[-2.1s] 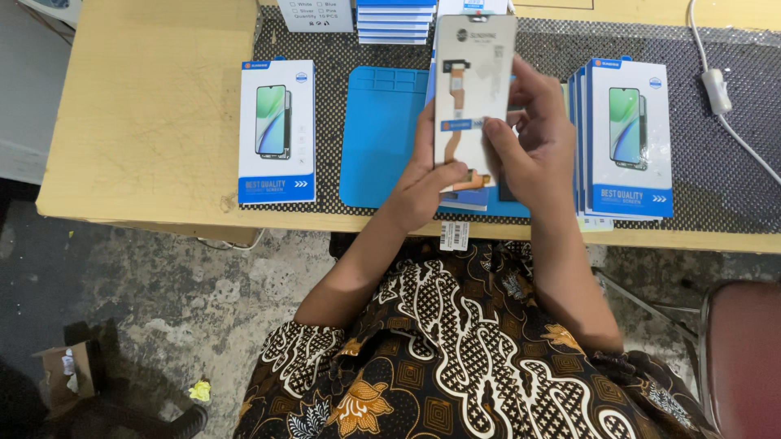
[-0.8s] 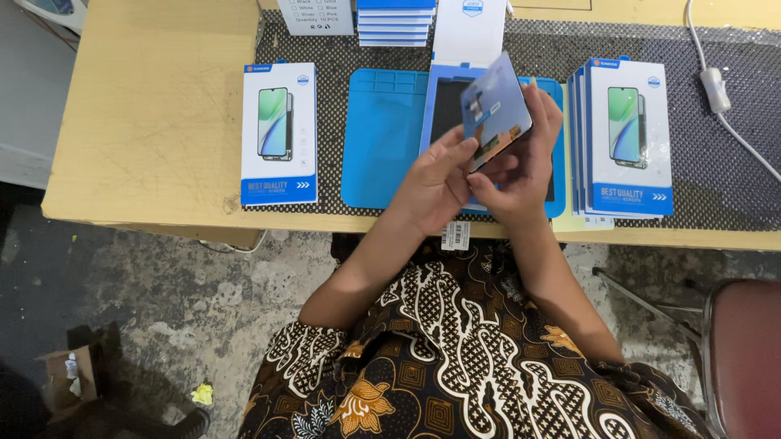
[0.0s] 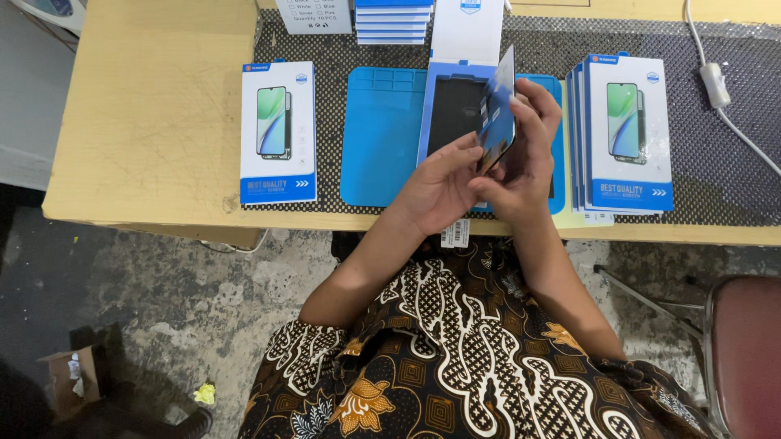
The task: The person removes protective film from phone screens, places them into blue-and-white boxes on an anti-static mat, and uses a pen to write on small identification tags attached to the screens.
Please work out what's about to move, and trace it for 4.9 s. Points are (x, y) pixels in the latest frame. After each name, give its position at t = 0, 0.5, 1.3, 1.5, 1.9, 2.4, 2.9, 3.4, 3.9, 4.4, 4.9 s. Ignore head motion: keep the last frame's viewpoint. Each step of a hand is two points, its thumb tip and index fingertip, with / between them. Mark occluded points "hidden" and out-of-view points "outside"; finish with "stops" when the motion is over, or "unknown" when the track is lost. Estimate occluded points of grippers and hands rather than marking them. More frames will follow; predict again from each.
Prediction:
phone screen with flex cable: (497, 110) (499, 126) (516, 156) (517, 154) (497, 168) (498, 170) (507, 151) (491, 106) (506, 120) (502, 121) (507, 138)
left hand: (480, 151)/(499, 144) (489, 167)/(508, 138) (487, 199)/(523, 156) (496, 217)/(509, 133) (477, 205)/(494, 124) (478, 209)/(499, 126) (503, 231)/(504, 131) (481, 165)/(437, 94) (510, 210)/(511, 147) (516, 208)/(529, 173) (513, 230)/(524, 223)
right hand: (478, 180)/(510, 101) (527, 185)/(508, 143) (513, 190)/(559, 72) (515, 191)/(551, 118) (513, 226)/(511, 215) (516, 227)/(514, 210) (496, 208)/(508, 193) (480, 160)/(505, 136) (510, 138)/(511, 98) (502, 147)/(492, 94) (500, 153)/(495, 88)

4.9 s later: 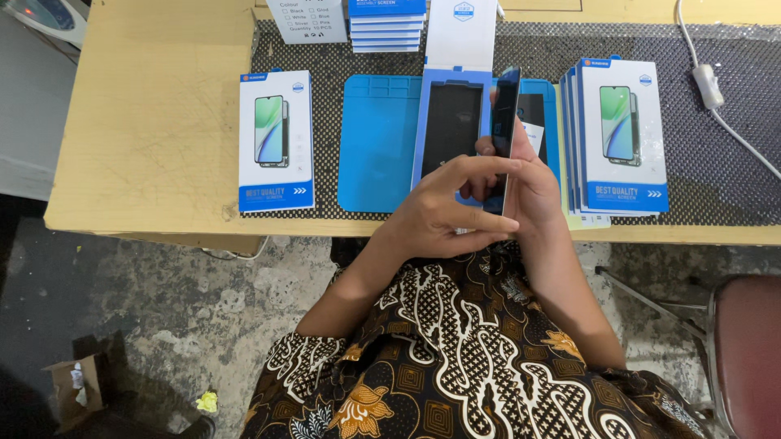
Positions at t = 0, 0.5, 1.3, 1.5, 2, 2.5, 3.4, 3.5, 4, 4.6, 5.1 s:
phone screen with flex cable: (504, 144) (501, 153) (510, 171) (515, 178) (516, 172) (508, 141) (473, 131) (467, 126) (474, 126) (485, 132) (491, 135)
left hand: (513, 235)/(523, 227) (509, 219)/(516, 216) (527, 218)/(523, 138) (537, 233)/(544, 225) (522, 231)/(533, 214) (488, 182)/(490, 171) (450, 173)/(444, 127) (446, 168)/(439, 124) (450, 167)/(433, 105) (457, 171)/(463, 125) (456, 172)/(468, 132)
right hand: (498, 158)/(491, 94) (491, 169)/(494, 101) (526, 140)/(498, 176) (527, 162)/(504, 168) (518, 209)/(529, 136) (502, 160)/(553, 101) (490, 157)/(529, 103) (485, 162)/(515, 111) (481, 165)/(483, 128) (480, 175)/(485, 129) (481, 180)/(483, 143)

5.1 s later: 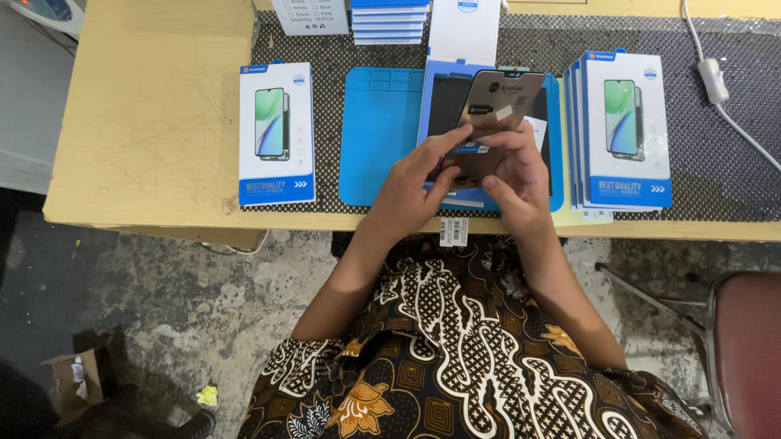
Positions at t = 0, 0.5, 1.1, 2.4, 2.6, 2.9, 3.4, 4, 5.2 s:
phone screen with flex cable: (492, 128) (467, 114) (448, 105) (463, 114) (471, 120) (476, 123) (480, 123) (474, 122) (444, 148)
small white barcode sticker: (461, 232) (461, 232) (461, 232) (494, 173) (478, 172) (473, 172) (477, 170) (467, 171) (478, 189)
left hand: (456, 166)/(469, 125) (445, 156)/(457, 130) (435, 148)/(433, 105) (442, 159)/(422, 100) (452, 160)/(438, 96) (455, 163)/(441, 102) (455, 165)/(444, 106) (453, 167)/(430, 96) (443, 191)/(441, 147)
right hand: (482, 174)/(484, 137) (494, 160)/(503, 134) (494, 276)/(472, 254) (491, 187)/(497, 172) (474, 178)/(483, 164) (468, 173)/(474, 163) (467, 167)/(476, 158) (480, 167)/(488, 142) (676, 193)/(674, 192)

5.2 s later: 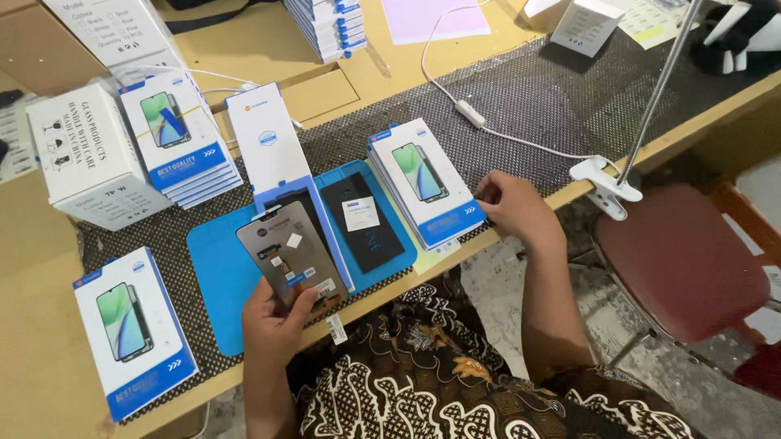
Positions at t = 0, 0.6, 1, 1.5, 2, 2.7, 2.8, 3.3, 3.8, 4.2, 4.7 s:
phone screen with flex cable: (293, 261) (290, 263) (272, 255) (281, 250) (293, 247) stops
small white barcode sticker: (325, 288) (320, 290) (300, 287) (303, 287) (311, 284) stops
clear ballpoint pen: hidden (475, 158) (421, 204) (397, 267) (395, 272) (394, 279) stops
left hand: (310, 297)/(292, 260) (309, 290)/(295, 261) (284, 288)/(262, 254) (302, 284)/(258, 242) (319, 288)/(273, 249) (321, 285)/(271, 245) (321, 284)/(270, 244) (324, 289)/(274, 247) (318, 284)/(271, 241) stops
right hand: (480, 203)/(479, 202) (509, 195)/(504, 184) (400, 251)/(397, 238) (328, 293)/(338, 282) (323, 292)/(332, 285) (319, 293)/(330, 288) (320, 293)/(330, 288) (320, 293)/(331, 290) (321, 293)/(333, 287) stops

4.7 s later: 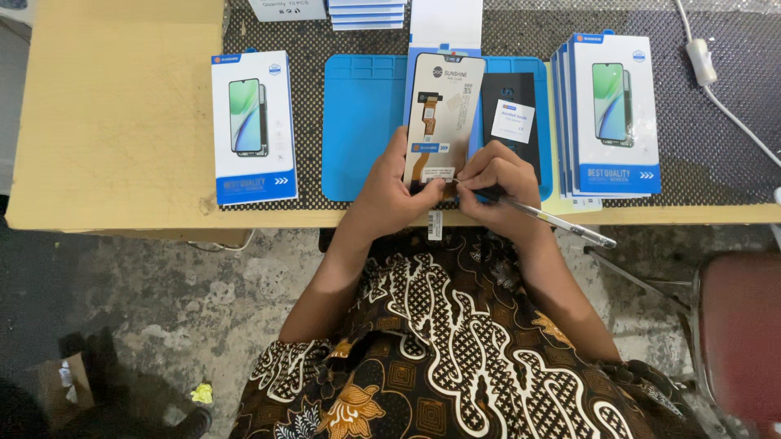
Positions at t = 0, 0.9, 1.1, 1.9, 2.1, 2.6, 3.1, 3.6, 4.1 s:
phone screen with flex cable: (442, 126) (433, 126) (416, 122) (401, 113) (405, 106) (442, 109) (440, 120) (441, 123) (444, 125)
small white barcode sticker: (438, 173) (432, 175) (419, 172) (402, 158) hidden hidden hidden hidden hidden
clear ballpoint pen: (537, 213) (780, 114) (705, 119) hidden hidden hidden hidden hidden hidden
left hand: (442, 175)/(419, 105) (414, 180)/(396, 119) (409, 168)/(398, 106) (390, 163)/(389, 87) (424, 165)/(392, 86) (413, 151)/(420, 101) (419, 158)/(426, 124) (423, 161)/(430, 141) (447, 189)/(431, 183)
right hand: (453, 184)/(467, 188) (730, 144)/(731, 129) (669, 158)/(681, 148) (543, 210)/(540, 190) (439, 217)/(439, 146) (464, 160)/(482, 101) (455, 163)/(454, 127) (454, 163)/(450, 139) (492, 162)/(483, 129)

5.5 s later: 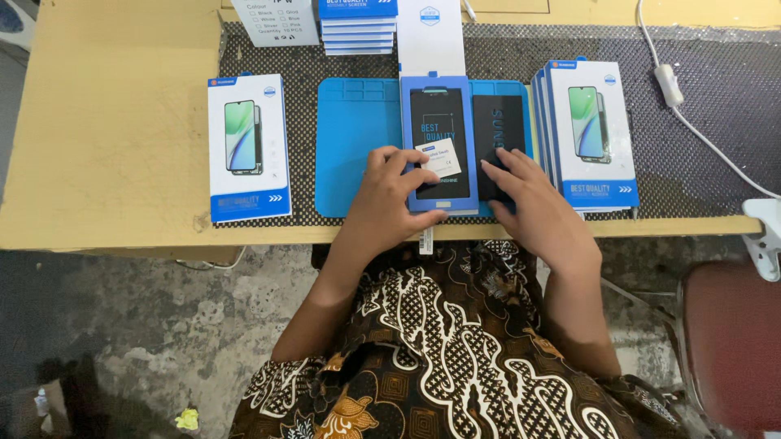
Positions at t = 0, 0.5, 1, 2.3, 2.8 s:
black Sunshine cover sheet: (499, 148) (482, 124) (438, 146) (436, 142) hidden
left hand: (443, 210)/(433, 185) (447, 211)/(436, 154) (429, 202)/(436, 171) (439, 206)/(437, 161) (428, 221)/(400, 156)
right hand: (497, 205)/(484, 168) (492, 166)/(477, 147) (444, 204)/(438, 190) (439, 86)/(463, 28) (473, 182)/(467, 118)

